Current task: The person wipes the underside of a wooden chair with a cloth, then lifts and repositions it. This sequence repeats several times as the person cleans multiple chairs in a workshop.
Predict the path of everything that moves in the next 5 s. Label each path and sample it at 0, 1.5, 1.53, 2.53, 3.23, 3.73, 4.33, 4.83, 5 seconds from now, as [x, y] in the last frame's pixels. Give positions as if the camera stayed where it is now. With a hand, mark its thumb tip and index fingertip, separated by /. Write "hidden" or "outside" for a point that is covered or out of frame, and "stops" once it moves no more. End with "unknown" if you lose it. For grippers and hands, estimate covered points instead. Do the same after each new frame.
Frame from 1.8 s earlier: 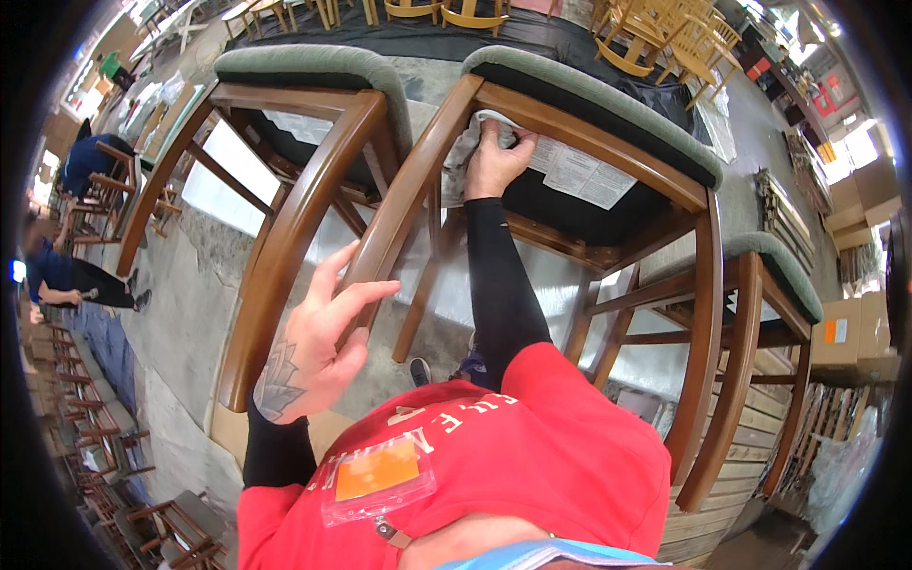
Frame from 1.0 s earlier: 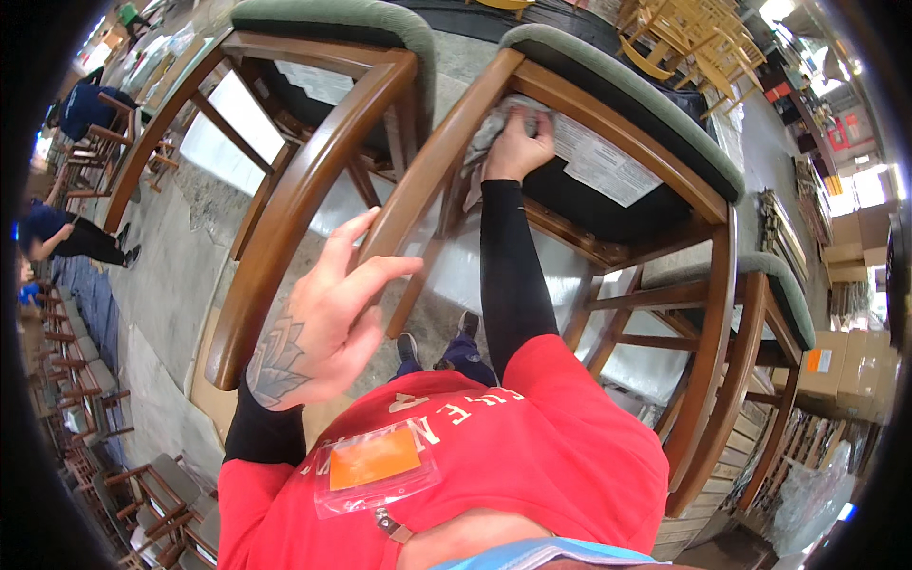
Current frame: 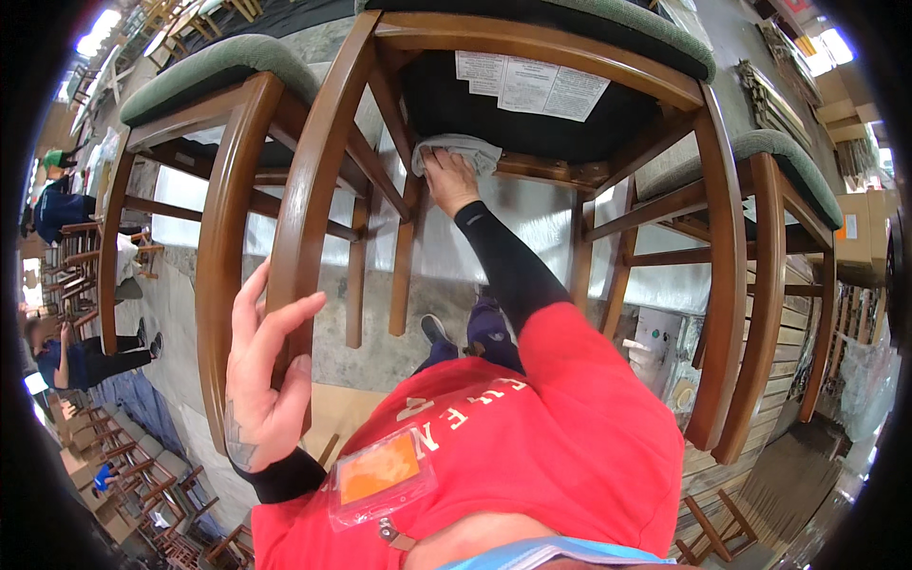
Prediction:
gray cleaning cloth: [457, 151] [454, 195] [457, 191] stops
wooden chair with green upholstery: [748, 231] [748, 231] [748, 231] [748, 231] [775, 286] [808, 317] [723, 228] [750, 246] [769, 267]
left hand: [291, 371]/[313, 303] [281, 330]/[302, 277] [284, 325]/[304, 271] [430, 443]/[430, 437] [586, 377]/[587, 377] [655, 243]/[647, 246] [667, 170]/[660, 179] [654, 169]/[646, 174] [666, 173]/[656, 174]
right hand: [425, 170]/[426, 156] [438, 255]/[438, 239] [453, 265]/[454, 250] [677, 351]/[668, 341] [756, 377]/[761, 325] [764, 422]/[767, 371] [780, 390]/[767, 350] [816, 260]/[803, 255] [825, 293]/[813, 291]

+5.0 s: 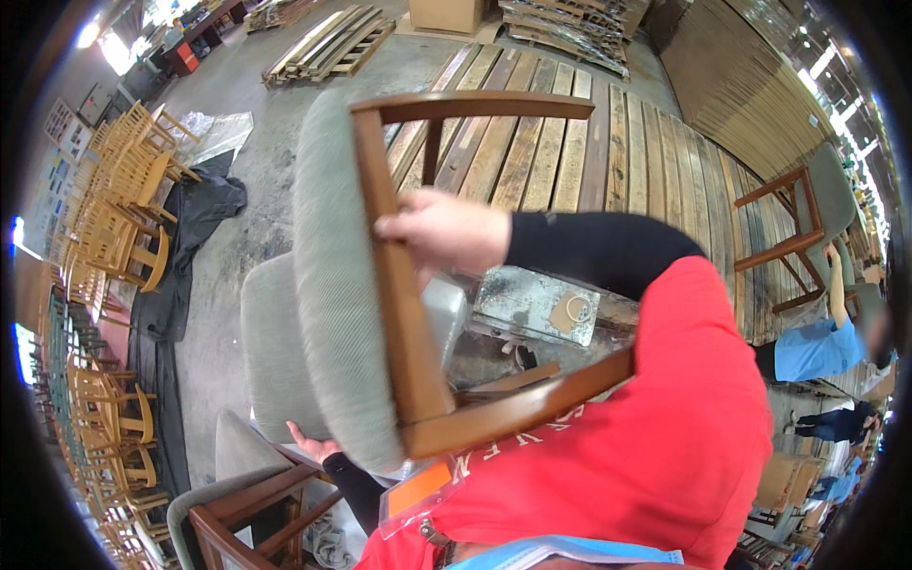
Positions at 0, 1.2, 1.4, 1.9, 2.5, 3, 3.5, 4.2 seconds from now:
wooden chair with green upholstery: [245, 516] [245, 516] [245, 516] [245, 516] [268, 544] [298, 440] [321, 382] [315, 389]
wooden chair with green upholstery: [373, 285] [611, 75] [606, 121] stops
left hand: [283, 419]/[292, 404] [548, 61]/[531, 51] [563, 245]/[558, 262] outside outside outside outside/[407, 568] outside/[397, 543]
right hand: [376, 226]/[386, 234] [619, 97]/[608, 95] [652, 159]/[646, 160] [386, 384]/[399, 394] outside/[305, 567] [390, 365]/[376, 378] [429, 215]/[405, 259] [418, 405]/[404, 401]

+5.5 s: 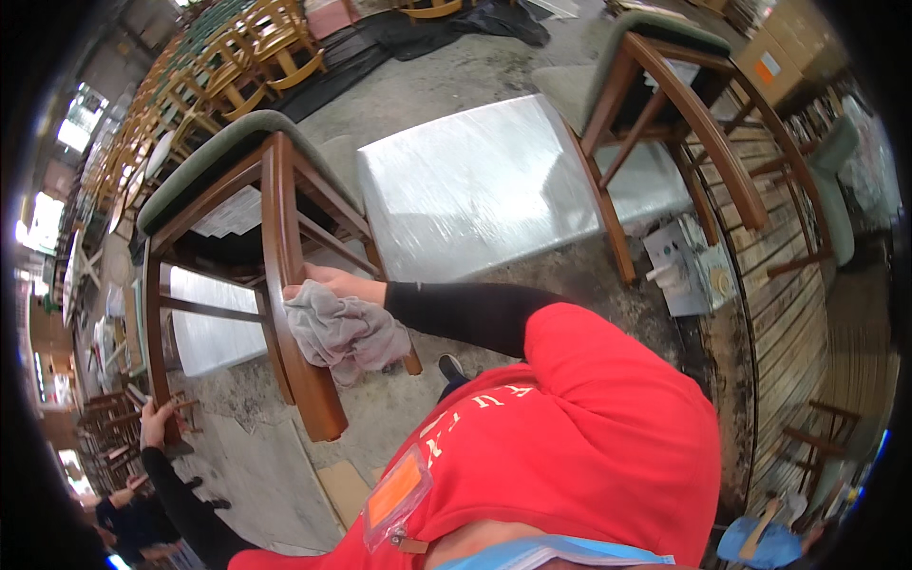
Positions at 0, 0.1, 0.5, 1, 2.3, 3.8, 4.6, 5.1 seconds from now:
gray cleaning cloth: [343, 331] [353, 315] [563, 212] [633, 179] [369, 113] [611, 185] [572, 58] [713, 240]
wooden chair with green upholstery: [242, 239] [241, 245] [376, 185] [520, 123] [484, 118] stops
left hand: [168, 396]/[170, 392] [176, 412]/[175, 399] [269, 400]/[263, 380] [400, 260]/[384, 256] [309, 311]/[313, 268] [455, 260]/[464, 227] [482, 306]/[454, 304] [486, 286]/[460, 288]
right hand: [288, 285]/[278, 276] [306, 268]/[293, 267] [542, 169]/[504, 179] [687, 122]/[642, 110] [332, 114]/[334, 84] [648, 235]/[652, 180] [568, 54]/[580, 10] [719, 247]/[715, 215]

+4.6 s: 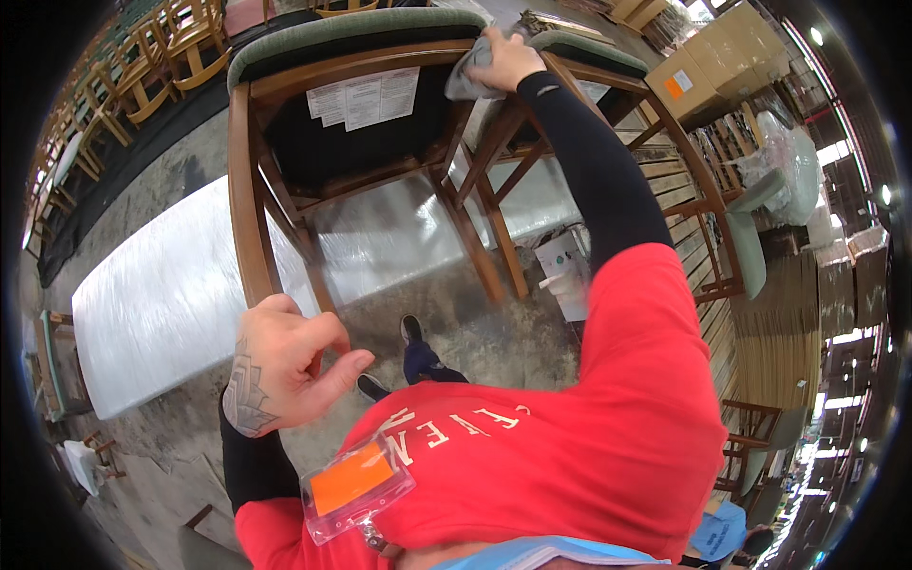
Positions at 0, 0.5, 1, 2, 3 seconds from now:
gray cleaning cloth: [475, 74] [614, 262] [477, 123] [448, 207] [462, 212]
left hand: [364, 362]/[334, 363] [366, 341]/[339, 345] [345, 378]/[325, 380] [364, 379]/[325, 374] [369, 359]/[330, 365]
right hand: [469, 72]/[492, 25] [619, 270]/[615, 238] [475, 124]/[490, 111] [447, 208]/[471, 189] [462, 204]/[462, 197]

